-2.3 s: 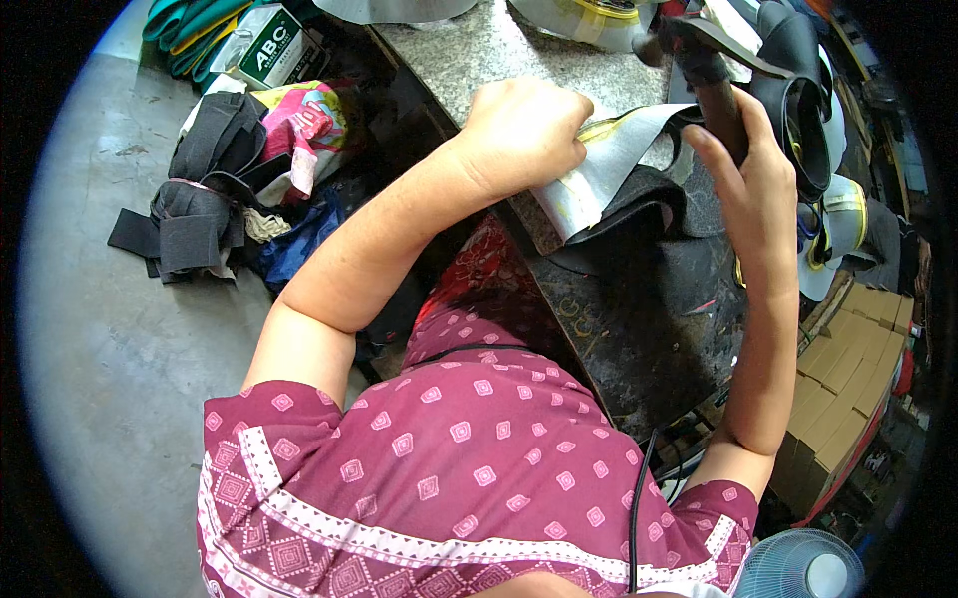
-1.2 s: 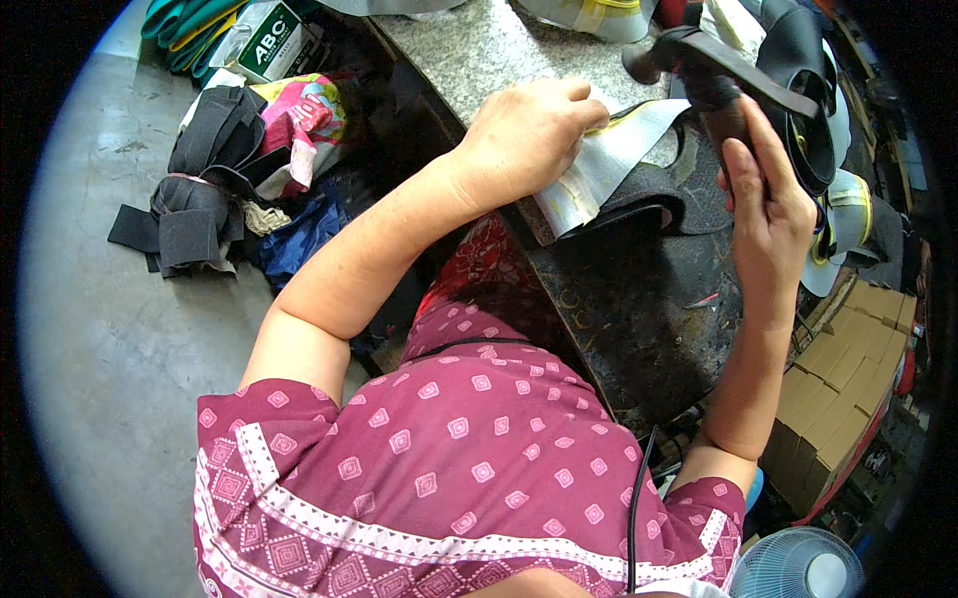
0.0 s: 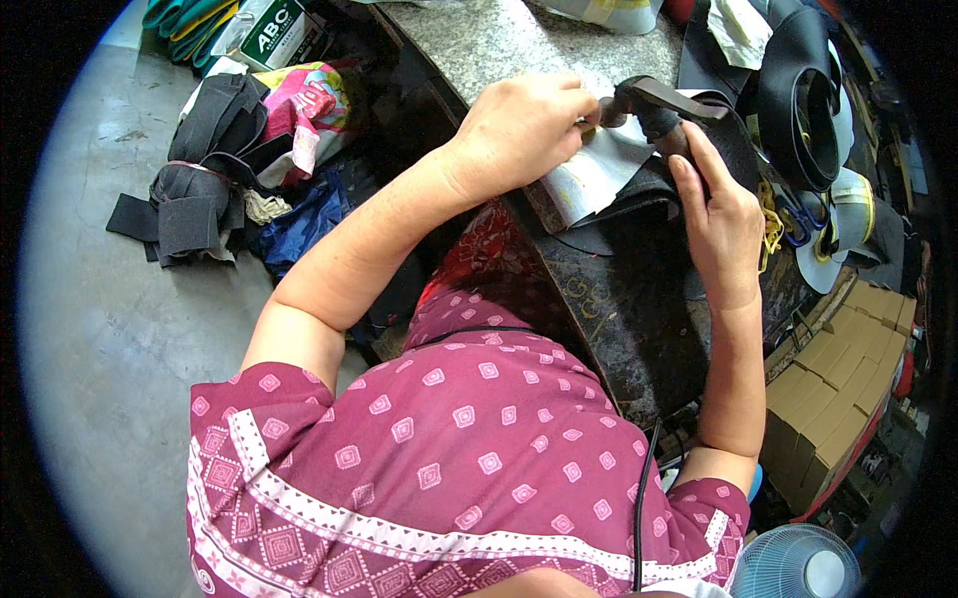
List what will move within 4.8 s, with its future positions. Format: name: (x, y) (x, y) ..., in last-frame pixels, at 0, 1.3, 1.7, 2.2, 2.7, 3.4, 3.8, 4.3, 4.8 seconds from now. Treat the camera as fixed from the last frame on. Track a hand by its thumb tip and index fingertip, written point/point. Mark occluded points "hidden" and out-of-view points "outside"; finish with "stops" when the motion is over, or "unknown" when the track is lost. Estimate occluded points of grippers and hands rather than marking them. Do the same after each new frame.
hammer with wooden handle: (662, 126) (647, 134) (636, 128) (634, 137) (672, 113) (735, 291) (747, 316) (763, 354) (763, 354)
black shoe upper with grey lining: (626, 170) (621, 175) (616, 172) (620, 175) (628, 170) (665, 162) (741, 131) (659, 105) (684, 127)
left hand: (575, 128)/(588, 112) (561, 148)/(559, 133) (553, 153)/(553, 146) (554, 154)/(546, 146) (554, 147)/(548, 140) (658, 98)/(632, 80) (636, 67)/(643, 55) (545, 62)/(576, 80) (582, 22)/outside
right hand: (674, 156)/(683, 124) (665, 171)/(674, 134) (670, 160)/(679, 111) (647, 167)/(657, 120) (675, 146)/(686, 112) (737, 321)/(758, 302) (718, 175)/(702, 180) (789, 161)/(747, 109) (739, 156)/(735, 115)

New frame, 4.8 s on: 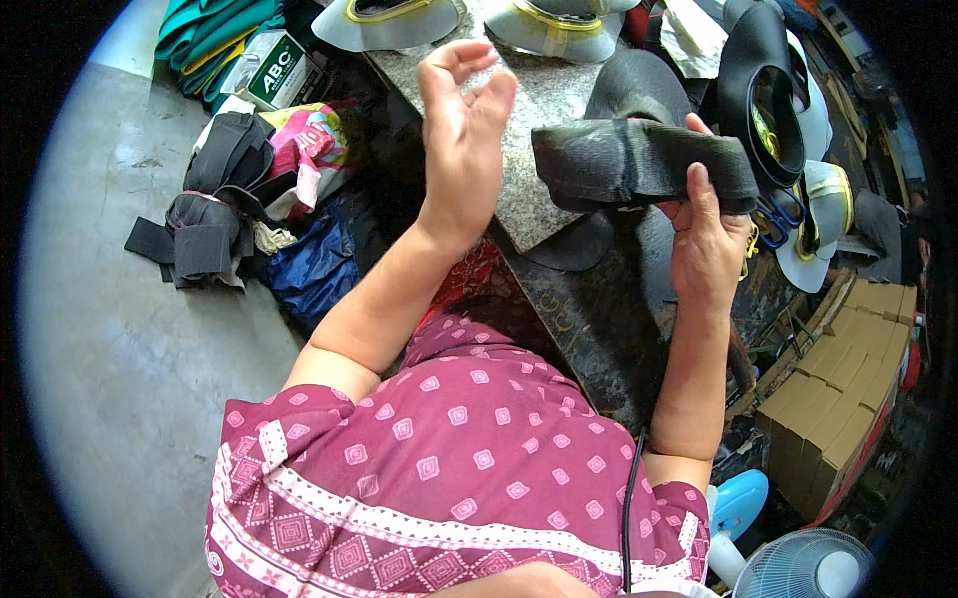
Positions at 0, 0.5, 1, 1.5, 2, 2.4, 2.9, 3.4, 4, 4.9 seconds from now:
black shoe upper with grey lining: (641, 145) (642, 155) (651, 145) (664, 137) (560, 162) (626, 103) (615, 118) (624, 112) (617, 112) (619, 121)
left hand: (523, 64)/(486, 34) (591, 95)/(592, 114) (574, 62)/(612, 75) (633, 164)/(651, 78) (589, 332)/(602, 314) (541, 143)/(554, 115) (582, 133)/(573, 114) (574, 150)/(565, 127) (569, 163)/(562, 134) (586, 137)/(578, 121)
right hand: (693, 165)/(690, 126) (639, 190)/(669, 138) (656, 202)/(668, 149) (697, 215)/(681, 188) (679, 405)/(663, 201) (676, 187)/(674, 165) (645, 138)/(635, 89) (590, 191)/(585, 169) (633, 179)/(621, 166) (623, 204)/(613, 188)

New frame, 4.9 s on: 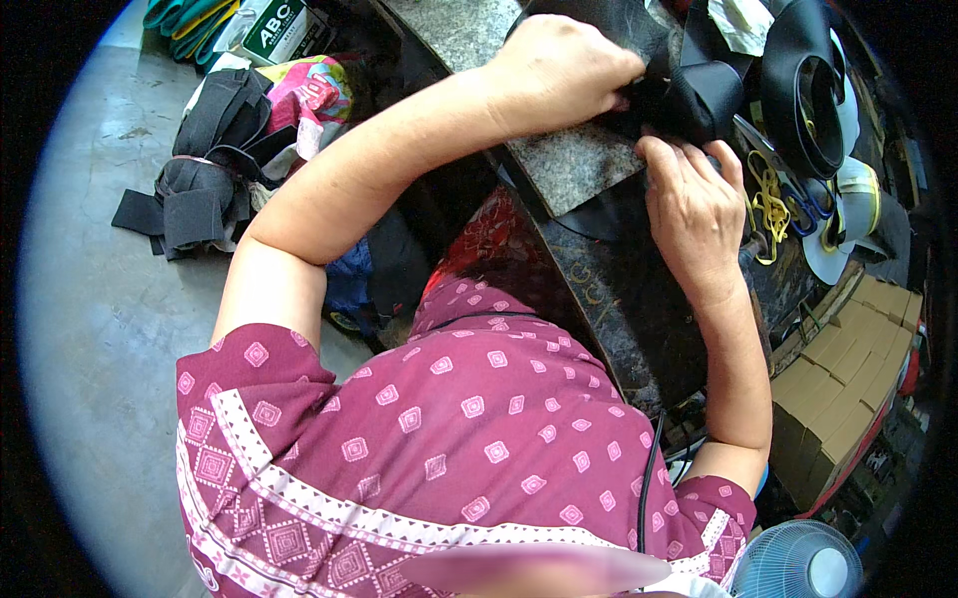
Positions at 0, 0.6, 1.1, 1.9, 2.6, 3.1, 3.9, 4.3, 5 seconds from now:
black shoe upper with grey lining: (659, 82) (627, 73) (624, 73) (636, 53) (618, 148) (642, 113) (655, 153) (640, 127) (623, 139)
left hand: (621, 95)/(614, 78) (573, 107)/(579, 83) (561, 128)/(575, 109) (578, 48)/(587, 7) (520, 4)/(611, 72) (601, 39)/(614, 29) (627, 49)/(636, 23) (606, 17)/(613, 9) (574, 3)/(634, 30)
right hand: (658, 171)/(649, 152) (654, 171)/(647, 147) (613, 179)/(613, 150) (652, 126)/(646, 102) (643, 274)/(638, 238) (653, 288)/(655, 253) (628, 96)/outside (689, 112)/(705, 42) (593, 226)/(615, 164)

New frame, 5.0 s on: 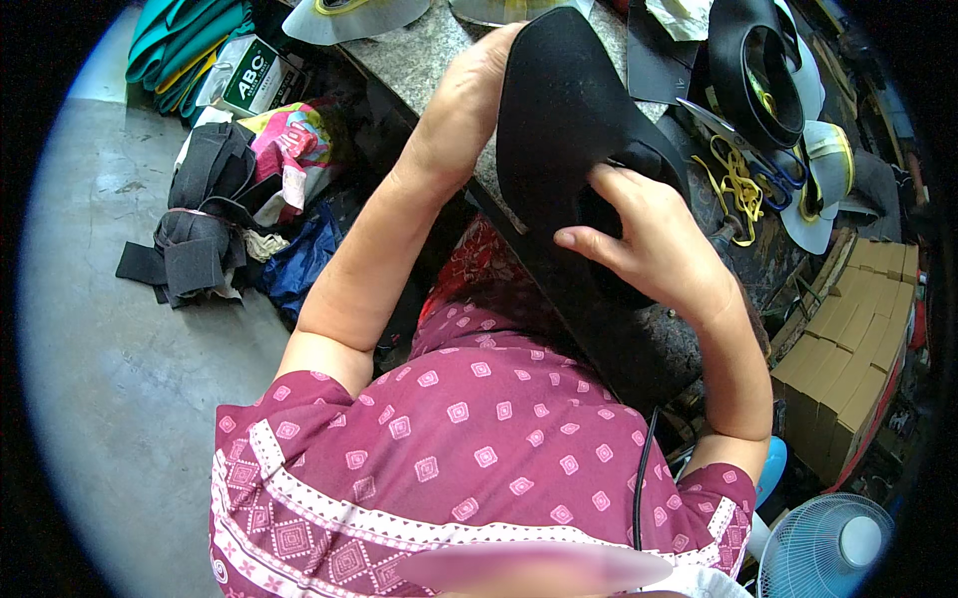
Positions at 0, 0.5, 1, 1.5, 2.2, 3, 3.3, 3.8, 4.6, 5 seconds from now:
black shoe upper with grey lining: (576, 149) (582, 166) (575, 157) (578, 117) (585, 97) (632, 108) (597, 106) (598, 115) (603, 126) (649, 97)
left hand: (505, 30)/(571, 42) (530, 114)/(535, 86) (556, 105)/(552, 41) (547, 9)/outside (574, 30)/outside (569, 106)/(598, 69) (542, 174)/(566, 164) (585, 202)/(581, 180) (574, 215)/(588, 194) (547, 113)/(569, 97)
right hand: (563, 237)/(577, 174) (619, 195)/(634, 165) (598, 218)/(597, 174) (581, 263)/(635, 252) (608, 252)/(623, 239) (611, 207)/(621, 184) (646, 216)/(655, 173) (610, 208)/(613, 178) (617, 222)/(626, 206) (679, 175)/(668, 150)

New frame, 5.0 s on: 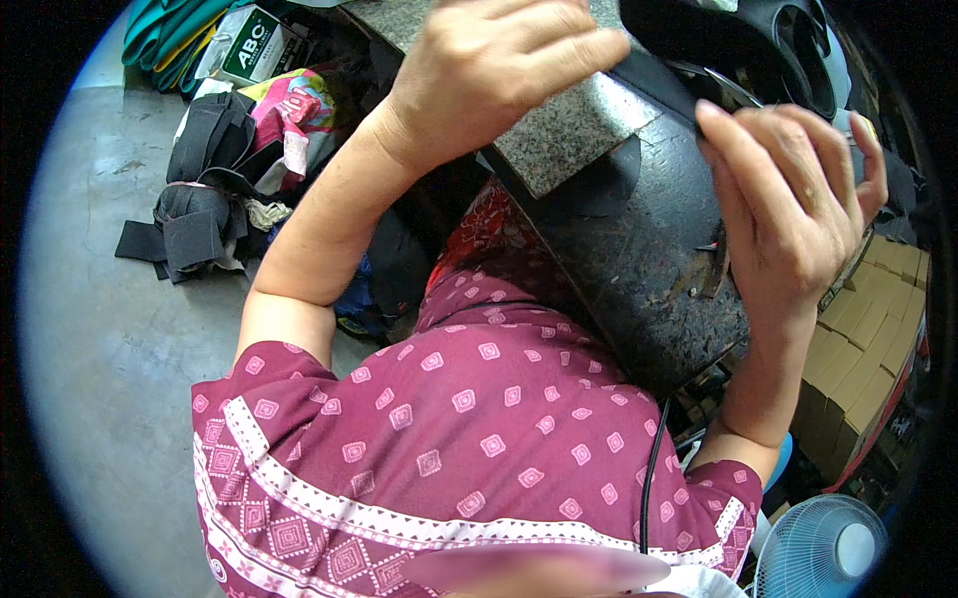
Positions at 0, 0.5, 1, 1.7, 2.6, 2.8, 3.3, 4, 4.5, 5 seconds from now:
black shoe upper with grey lining: (681, 60) (587, 45) (580, 57) (613, 50) (528, 58) (529, 51) (555, 60) (550, 50) (601, 93) (590, 77)
left hand: (567, 71)/(592, 54) (585, 213)/(593, 131) (540, 123)/(539, 115) (543, 78)/(558, 67) (543, 123)/(550, 111) (541, 124)/(553, 110) (550, 126)/(553, 113) (576, 136)/(577, 113) (566, 108)/(560, 94) (596, 146)/(586, 124)
right hand: (711, 146)/(701, 117) (631, 141)/(620, 128) (647, 141)/(647, 123) (678, 113)/(678, 101) (568, 80)/(584, 62) (578, 86)/(588, 68) (652, 169)/(639, 142) (635, 139)/(617, 113) (656, 125)/(661, 103) (626, 134)/(635, 124)

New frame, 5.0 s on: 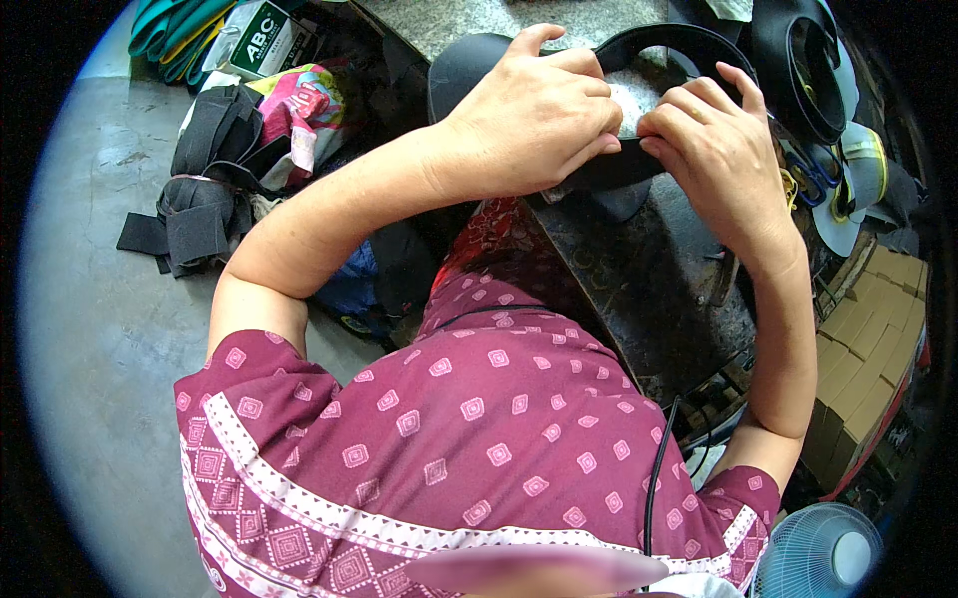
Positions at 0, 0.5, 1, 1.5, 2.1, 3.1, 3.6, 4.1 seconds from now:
black shoe upper with grey lining: (606, 82) (604, 163) (654, 153) (676, 158) (667, 136) (665, 110) (671, 86) (687, 102)
left hand: (611, 151)/(601, 129) (601, 158)/(594, 138) (632, 137)/(623, 124) (639, 166)/(615, 144) (629, 155)/(601, 126) (626, 163)/(596, 134) (646, 160)/(643, 95) (664, 102)/(663, 113)
right hand: (641, 140)/(649, 130) (654, 146)/(661, 136) (688, 124)/(661, 113) (699, 136)/(698, 99) (716, 134)/(707, 94) (729, 121)/(732, 90) (722, 130)/(728, 110) (695, 141)/(680, 111)

